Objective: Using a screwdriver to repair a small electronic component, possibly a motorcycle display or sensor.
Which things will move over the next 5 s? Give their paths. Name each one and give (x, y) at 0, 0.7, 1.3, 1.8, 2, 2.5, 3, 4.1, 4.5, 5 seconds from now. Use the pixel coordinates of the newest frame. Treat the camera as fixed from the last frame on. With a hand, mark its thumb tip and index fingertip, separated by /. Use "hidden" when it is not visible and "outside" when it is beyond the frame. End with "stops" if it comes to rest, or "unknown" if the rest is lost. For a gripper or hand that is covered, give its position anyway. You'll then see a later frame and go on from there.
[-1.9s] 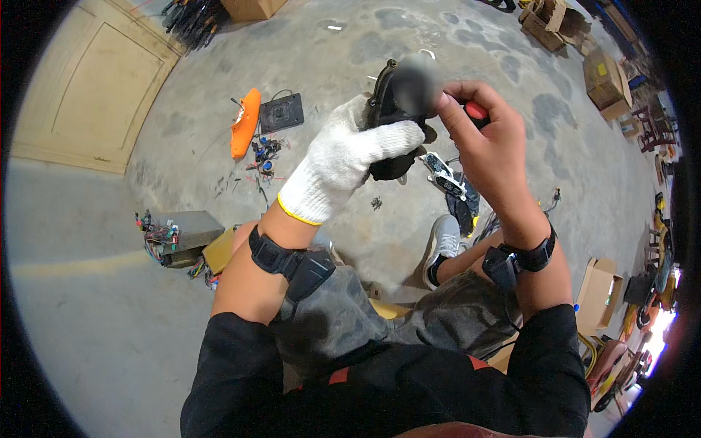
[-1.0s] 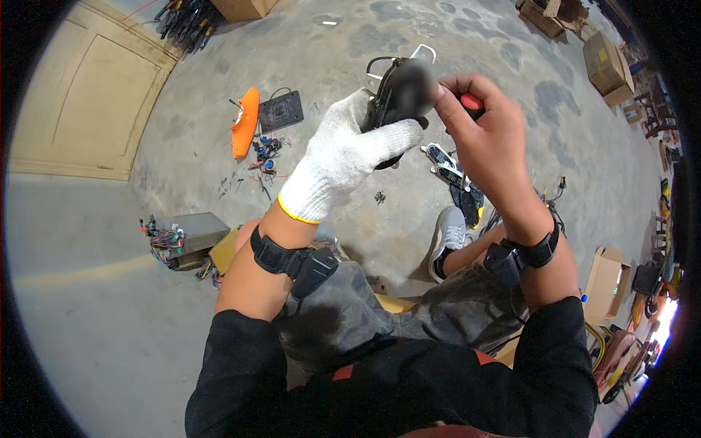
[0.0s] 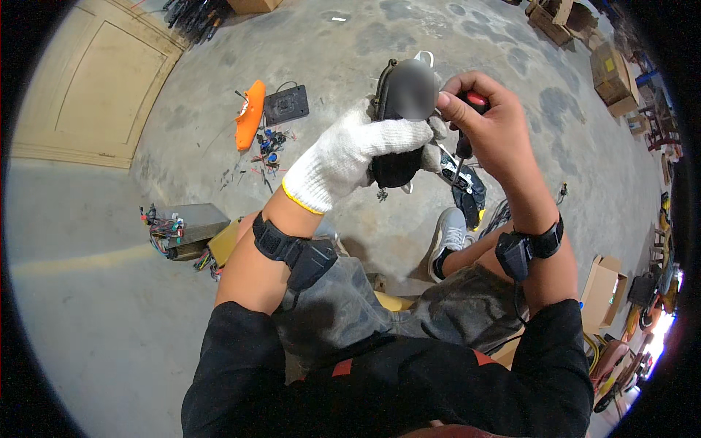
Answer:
black oval display housing: (401, 123) (376, 110) (381, 110) (383, 112) (382, 113) (380, 114) (371, 103) (382, 120) (376, 117) (362, 112)
red and black screwdriver: (466, 140) (503, 72) (511, 74) (511, 73) (506, 78) (482, 102) (483, 97) (513, 75) (496, 77) (475, 79)
left hand: (421, 133)/(433, 115) (347, 58)/(388, 72) (344, 63)/(389, 73) (347, 63)/(393, 74) (346, 64)/(393, 75) (345, 64)/(388, 78) (334, 56)/(384, 69) (345, 64)/(394, 83) (342, 67)/(387, 88) (340, 61)/(373, 85)
right hand: (433, 99)/(441, 99) (524, 57)/(547, 36) (558, 74)/(578, 63) (558, 76)/(578, 63) (551, 89)/(580, 70) (500, 141)/(569, 121) (523, 68)/(521, 61) (583, 81)/(575, 66) (564, 83)/(556, 62) (512, 71)/(513, 71)

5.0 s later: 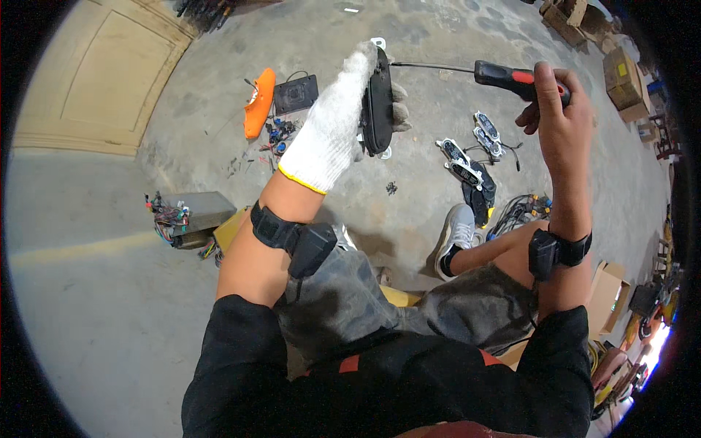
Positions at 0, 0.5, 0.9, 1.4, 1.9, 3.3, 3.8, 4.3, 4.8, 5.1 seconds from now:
black oval display housing: (379, 102) (381, 102) (373, 102) (369, 101) (367, 103) (367, 103) (364, 103) (366, 104) stops
left hand: (358, 49)/(390, 75) (358, 47)/(395, 72) (349, 47)/(385, 72) (345, 47)/(382, 71) (343, 48)/(384, 73) (339, 50)/(384, 69) (338, 47)/(378, 72) (340, 49)/(380, 71) (346, 52)/(383, 79) (346, 50)/(383, 72)
right hand: (533, 69)/(532, 70) (544, 73)/(542, 59) (531, 86)/(540, 41) (528, 86)/(546, 43) (527, 87)/(550, 40) (536, 99)/(552, 55) (525, 99)/(526, 64) (528, 89)/(546, 40) (525, 77)/(531, 51) (537, 90)/(542, 59)

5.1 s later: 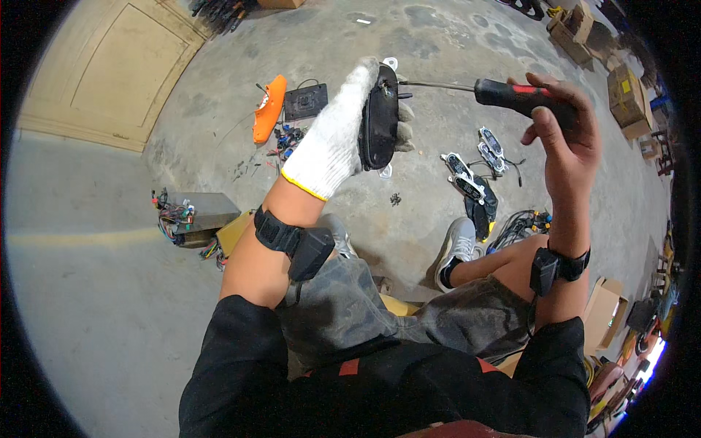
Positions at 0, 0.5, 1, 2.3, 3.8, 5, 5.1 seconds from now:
red and black screwdriver: (497, 93) (499, 94) (488, 98) (500, 97) (483, 100) (498, 102) (497, 102)
right hand: (540, 107)/(545, 78) (541, 102)/(562, 60) (524, 102)/(526, 74) (545, 113)/(558, 71) (515, 128)/(547, 64) (530, 132)/(542, 105) (531, 130)/(542, 104)

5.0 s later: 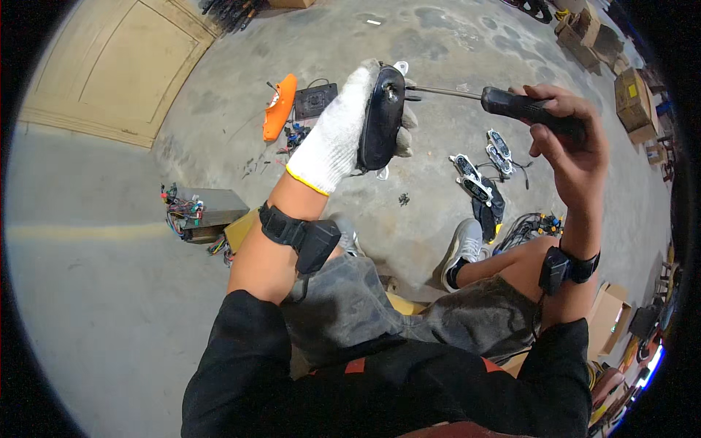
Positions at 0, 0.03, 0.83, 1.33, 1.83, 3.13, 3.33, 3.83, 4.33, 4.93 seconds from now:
red and black screwdriver: (505, 103) (504, 103) (493, 105) (491, 101) (501, 107) (499, 105) (500, 102) (498, 104) (503, 100) (493, 108)
left hand: (365, 65)/(406, 84) (364, 66)/(405, 85) (362, 64)/(392, 95) (367, 61)/(395, 91) (374, 67)/(405, 94) (364, 64)/(398, 80) (362, 61)/(402, 76) (359, 60)/(398, 74) (355, 59)/(400, 68) (362, 61)/(395, 83)
right hand: (536, 133)/(548, 106) (537, 131)/(548, 105) (520, 132)/(526, 102) (524, 121)/(555, 66) (526, 132)/(537, 103) (531, 111)/(535, 98) (526, 109)/(538, 82) (527, 135)/(533, 98) (542, 99)/(535, 100) (517, 143)/(523, 114)

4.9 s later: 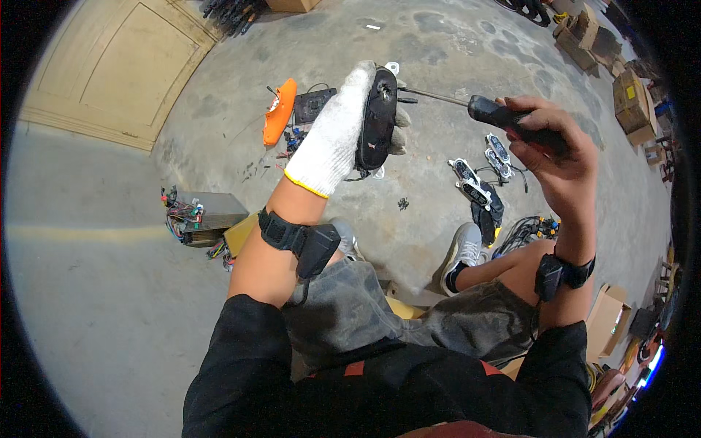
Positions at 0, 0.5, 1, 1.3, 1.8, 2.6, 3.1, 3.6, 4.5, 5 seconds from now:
black oval display housing: (378, 120) (391, 128) (385, 124) (390, 128) (383, 120) (381, 122) (380, 123) (386, 127) (405, 132) (423, 135)
red and black screwdriver: (491, 112) (504, 113) (493, 114) (502, 113) (491, 110) (498, 104) (490, 110) (493, 110) (508, 116) (525, 119)
left hand: (362, 66)/(395, 88) (377, 76)/(407, 98) (366, 70)/(400, 89) (377, 76)/(408, 103) (359, 70)/(393, 79) (363, 68)/(399, 78) (366, 69)/(396, 83) (370, 72)/(399, 89) (389, 77)/(416, 97) (408, 79)/(431, 100)
right hand: (514, 147)/(520, 118) (527, 113)/(536, 89) (517, 148)/(519, 117) (528, 120)/(533, 99) (513, 137)/(548, 73) (521, 126)/(549, 74) (514, 144)/(530, 111) (515, 129)/(530, 101) (526, 123)/(544, 111) (546, 120)/(559, 116)

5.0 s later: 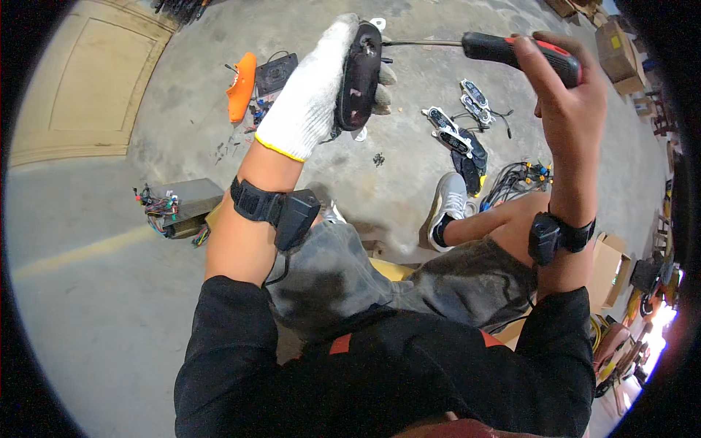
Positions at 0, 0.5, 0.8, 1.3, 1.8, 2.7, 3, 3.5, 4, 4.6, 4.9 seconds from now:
black oval display housing: (359, 77) (340, 51) (345, 47) (325, 44) (361, 66) (353, 80) (353, 80) hidden hidden hidden hidden
red and black screwdriver: (490, 48) (539, 84) (474, 123) (476, 92) hidden hidden hidden hidden hidden (415, 102) (375, 117)
white-framed digital display: (448, 131) (448, 131) (448, 131) (448, 131) (448, 131) (448, 131) (448, 131) (448, 131) (445, 127) (356, 66) (323, 84)
left hand: (346, 24)/(379, 43) (341, 7)/(367, 13) (399, 3)/(423, 18) (397, 51)/(383, 55) (387, 31)/(377, 40) (341, 30)/(340, 42) (335, 26)/(341, 43) (317, 50)/(336, 48) (311, 76)/(312, 48) (319, 56)/(317, 38) (301, 42)/(313, 47)
right hand: (514, 46)/(532, 45) (561, 47)/(556, 35) (438, 78)/(436, 74) (423, 55)/(429, 51) (393, 74)/(399, 70) (397, 82)/(406, 79) (438, 84)/(447, 76) (475, 145)/(481, 132) (464, 153)/(466, 140) (387, 71)/(388, 73) (340, 77)/(340, 88)

